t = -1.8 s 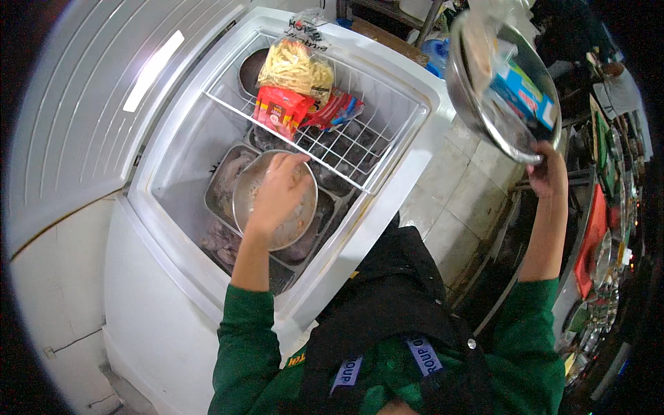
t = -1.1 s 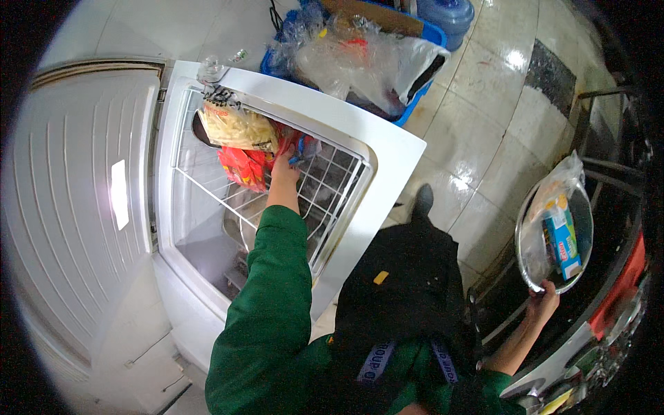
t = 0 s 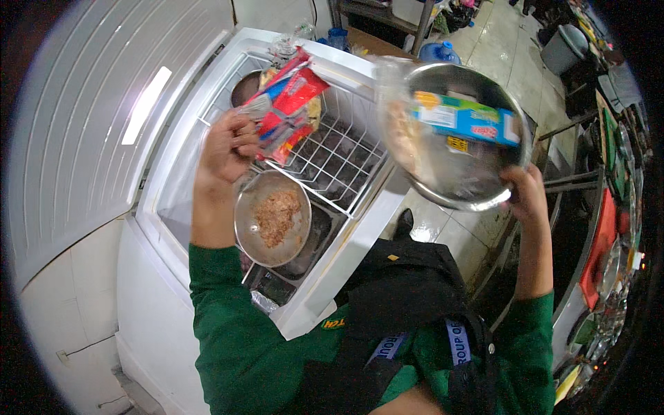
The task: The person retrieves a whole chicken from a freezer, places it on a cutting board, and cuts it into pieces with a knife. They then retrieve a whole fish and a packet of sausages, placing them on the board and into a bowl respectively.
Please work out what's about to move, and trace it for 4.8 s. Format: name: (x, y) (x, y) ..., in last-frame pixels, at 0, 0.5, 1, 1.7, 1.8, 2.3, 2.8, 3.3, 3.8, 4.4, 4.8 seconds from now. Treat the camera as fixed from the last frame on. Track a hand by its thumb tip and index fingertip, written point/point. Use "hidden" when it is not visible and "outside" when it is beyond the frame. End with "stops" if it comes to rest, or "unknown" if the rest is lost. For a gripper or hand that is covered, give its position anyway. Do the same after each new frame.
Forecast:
steel bowl holding a blue box and plastic bag: (459, 137) (329, 138) (435, 218) hidden hidden hidden hidden hidden hidden hidden hidden
red and blue sausage packet: (282, 104) (220, 208) (423, 298) outside outside outside outside outside outside outside outside
left hand: (244, 109)/(234, 126) (169, 190)/(168, 213) (396, 234)/(378, 247) outside outside outside outside outside outside outside outside
right hand: (504, 172)/(503, 170) (344, 139)/(345, 146) (398, 274)/(426, 243) outside outside outside outside outside outside outside outside

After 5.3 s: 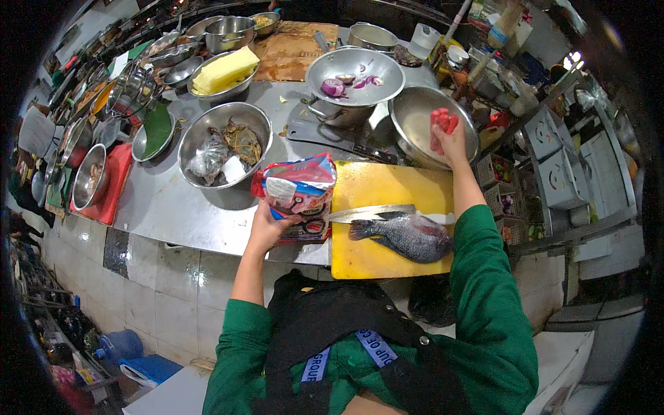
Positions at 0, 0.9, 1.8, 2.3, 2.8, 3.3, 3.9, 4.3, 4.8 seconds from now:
red and blue sausage packet: (298, 187) (306, 198) (313, 193) (307, 203) (309, 207) (307, 218) (293, 245) (280, 249) (273, 243)
small bunch of red sausages: (442, 129) (431, 146) stops
small bunch of red sausages: hidden hidden hidden hidden (315, 192) (441, 124) (424, 119) (408, 124) (402, 123)
left hand: (300, 218)/(282, 196) (297, 227)/(294, 202) (303, 210)/(291, 173) (304, 226)/(302, 199) (302, 226)/(307, 194) (289, 239)/(296, 219) (287, 251)/(279, 228) (277, 257)/(267, 237) (273, 254)/(269, 238)
right hand: (436, 123)/(449, 114) (325, 203)/(321, 198) (322, 216)/(305, 196) (317, 229)/(303, 212) (322, 206)/(309, 187) (434, 117)/(444, 111) (408, 137)/(431, 113) (408, 126)/(428, 116) (400, 135)/(407, 123)

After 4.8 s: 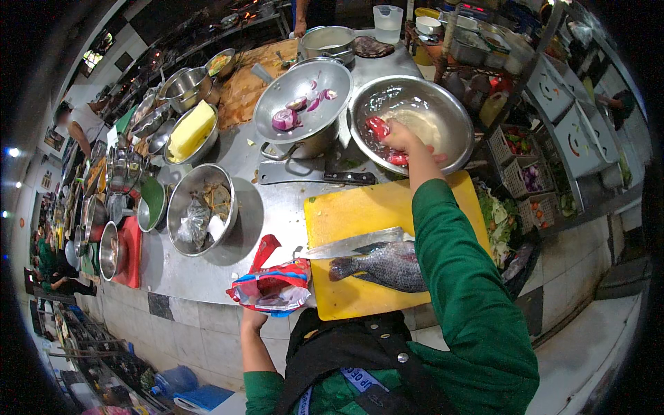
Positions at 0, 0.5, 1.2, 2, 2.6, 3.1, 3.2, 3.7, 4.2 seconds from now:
red and blue sausage packet: (272, 286) (276, 287) (277, 287) (277, 288) (279, 284) (278, 282) (278, 282) (303, 248) (305, 240)
small bunch of red sausages: (379, 128) (396, 117) (403, 112) (407, 111) (401, 108) stops
left hand: (273, 297)/(267, 281) (273, 297)/(266, 281) (274, 296)/(266, 280) (271, 297)/(267, 283) (272, 287)/(270, 275) (274, 292)/(271, 276) (274, 289)/(270, 273) (286, 266)/(283, 253) (292, 259)/(283, 241)
right hand: (381, 142)/(388, 124) (398, 128)/(402, 125) (397, 113)/(398, 113) (415, 109)/(417, 104) (434, 133)/(441, 118) (432, 143)/(434, 130) (430, 138)/(436, 123) (428, 123)/(426, 113) (425, 123)/(425, 109)

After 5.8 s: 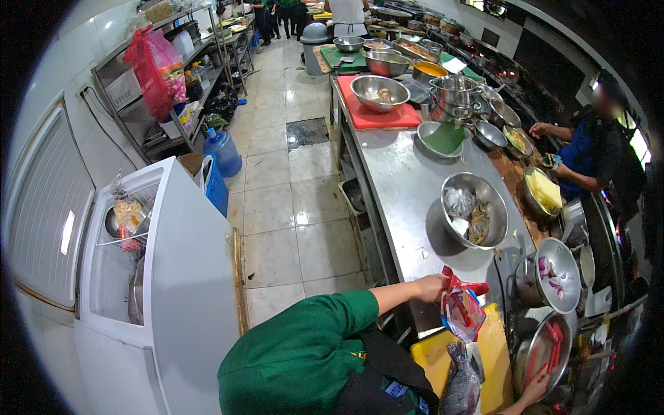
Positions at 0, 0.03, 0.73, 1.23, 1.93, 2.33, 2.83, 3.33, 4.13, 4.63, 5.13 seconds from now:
red and blue sausage packet: (463, 309) (463, 310) (425, 285) (411, 284) (408, 280) (407, 284) (407, 284) (436, 289) (477, 274) (472, 288) (472, 287)
left hand: (446, 299)/(450, 293) (447, 299)/(451, 293) (414, 280)/(423, 270) (408, 285)/(416, 276) (403, 284)/(410, 274) (401, 286)/(408, 275) (402, 286)/(409, 275) (431, 285)/(437, 272) (450, 274)/(461, 258) (485, 233)/(474, 248) (507, 230)/(496, 243)
right hand: (541, 374)/(543, 376) (541, 374)/(542, 376) (532, 378)/(538, 376) (540, 367)/(555, 361) (539, 364)/(545, 356) (546, 357)/(547, 349) (542, 356)/(546, 347) (554, 334)/(557, 327) (473, 284)/(479, 278) (470, 288)/(474, 287) (486, 310)/(485, 298)

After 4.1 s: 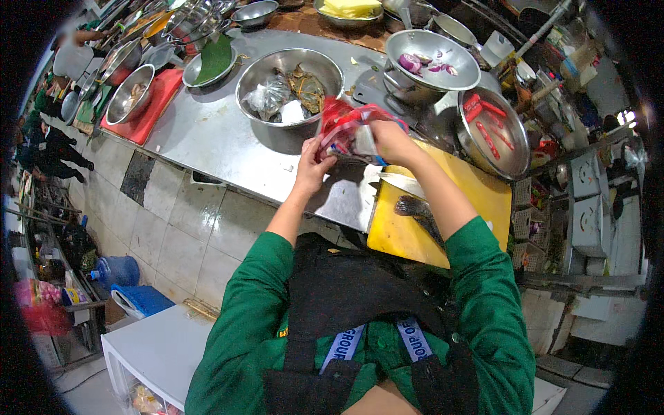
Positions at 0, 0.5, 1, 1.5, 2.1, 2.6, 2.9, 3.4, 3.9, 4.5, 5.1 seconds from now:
red and blue sausage packet: (355, 135) (363, 152) (362, 153) (368, 109) (288, 36) (312, 117) (311, 126) stops
large clump of frozen red sausages: hidden hidden hidden (374, 163) (354, 152) (360, 157) (348, 165) (346, 164) stops
left hand: (333, 158)/(326, 137) (320, 99)/(327, 119) (339, 75)/(341, 95) (465, 77)/(446, 48) outside (320, 165)/(346, 131) (324, 180)/(331, 134) (328, 181)/(333, 141) stops
right hand: (360, 147)/(360, 136) (361, 155)/(364, 148) (398, 155)/(384, 148) (404, 151)/(384, 126) (360, 145)/(360, 138) (336, 177)/(372, 145) (328, 188)/(364, 161) (347, 182)/(361, 159) (370, 166)/(362, 160) (373, 164)/(359, 158) (368, 163)/(357, 159)

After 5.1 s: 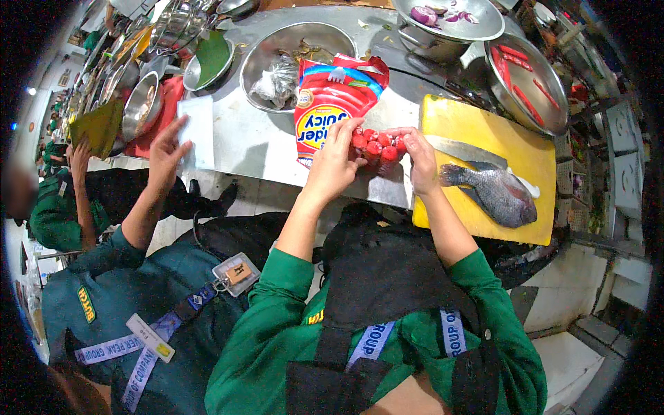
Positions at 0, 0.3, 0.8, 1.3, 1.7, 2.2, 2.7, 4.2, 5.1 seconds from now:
red and blue sausage packet: (334, 108) (334, 109) (335, 109) (334, 107) (338, 101) (324, 129) (383, 223) (535, 239) hidden
large clump of frozen red sausages: (378, 144) (378, 142) (377, 144) (370, 140) (366, 141) (515, 84) (537, 101) stops
left hand: (361, 160)/(360, 120) (362, 160)/(359, 119) (361, 161)/(359, 120) (360, 160)/(351, 121) (354, 163)/(349, 114) (301, 180)/(285, 172) (322, 249)/(291, 250) (477, 304)/(472, 296) (398, 331)/(387, 329)
right hand: (403, 139)/(390, 134) (381, 151)/(388, 134) (377, 134)/(389, 136) (354, 136)/(386, 134) (371, 165)/(377, 131) (530, 83)/(523, 75) (486, 159)/(482, 128) (530, 230)/(532, 225) (475, 242)/(474, 238)

